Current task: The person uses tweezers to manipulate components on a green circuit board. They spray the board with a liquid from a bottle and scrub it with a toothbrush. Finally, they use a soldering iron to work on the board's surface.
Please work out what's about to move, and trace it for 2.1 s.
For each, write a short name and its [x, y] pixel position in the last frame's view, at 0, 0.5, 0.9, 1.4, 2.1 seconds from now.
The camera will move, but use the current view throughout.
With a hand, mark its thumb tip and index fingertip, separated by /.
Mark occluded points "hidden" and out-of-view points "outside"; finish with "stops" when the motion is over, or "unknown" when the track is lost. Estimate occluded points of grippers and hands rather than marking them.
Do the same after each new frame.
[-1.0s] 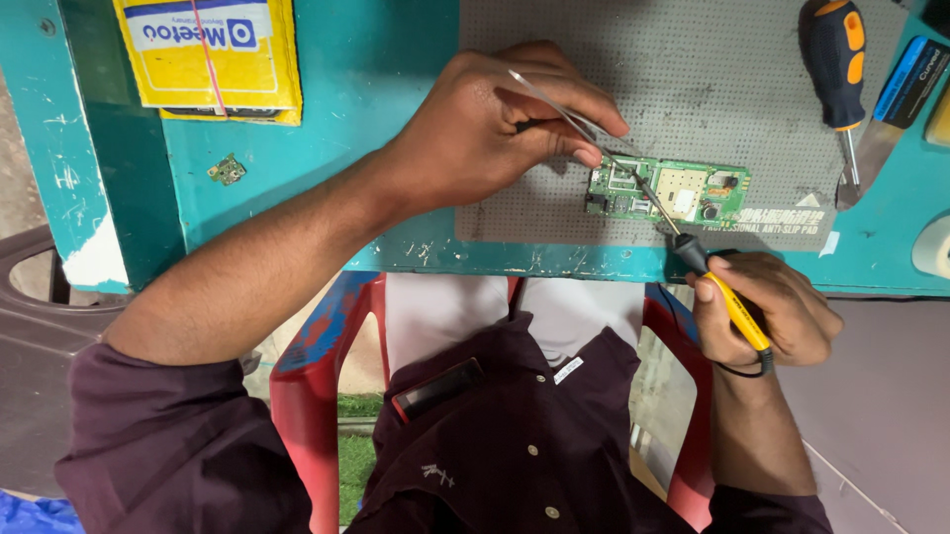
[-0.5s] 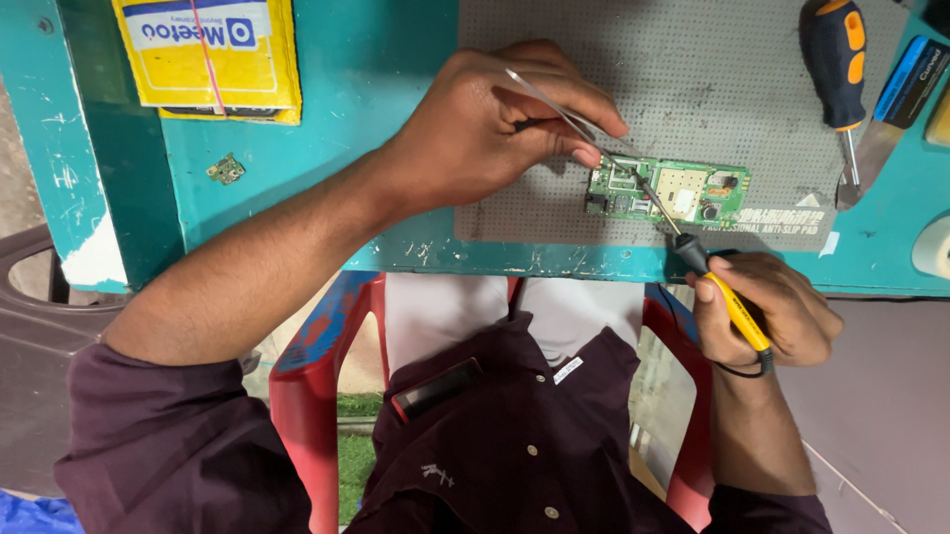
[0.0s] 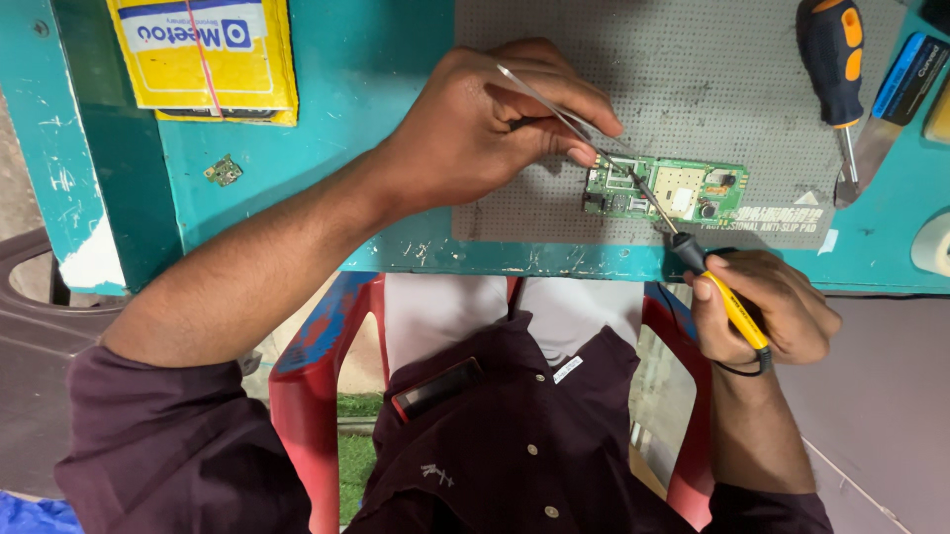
metal tweezers: [560, 114] [554, 95] [556, 90] [550, 81] [541, 72]
yellow and black soldering iron: [704, 273] [702, 275] [705, 276] [707, 272] [701, 296]
left hand: [585, 149]/[610, 126] [587, 141]/[605, 120] [588, 139]/[606, 118] [576, 119]/[599, 105] [582, 116]/[605, 97]
right hand: [703, 263]/[719, 257] [701, 266]/[716, 260] [704, 267]/[720, 260] [703, 268]/[721, 259] [696, 290]/[726, 275]

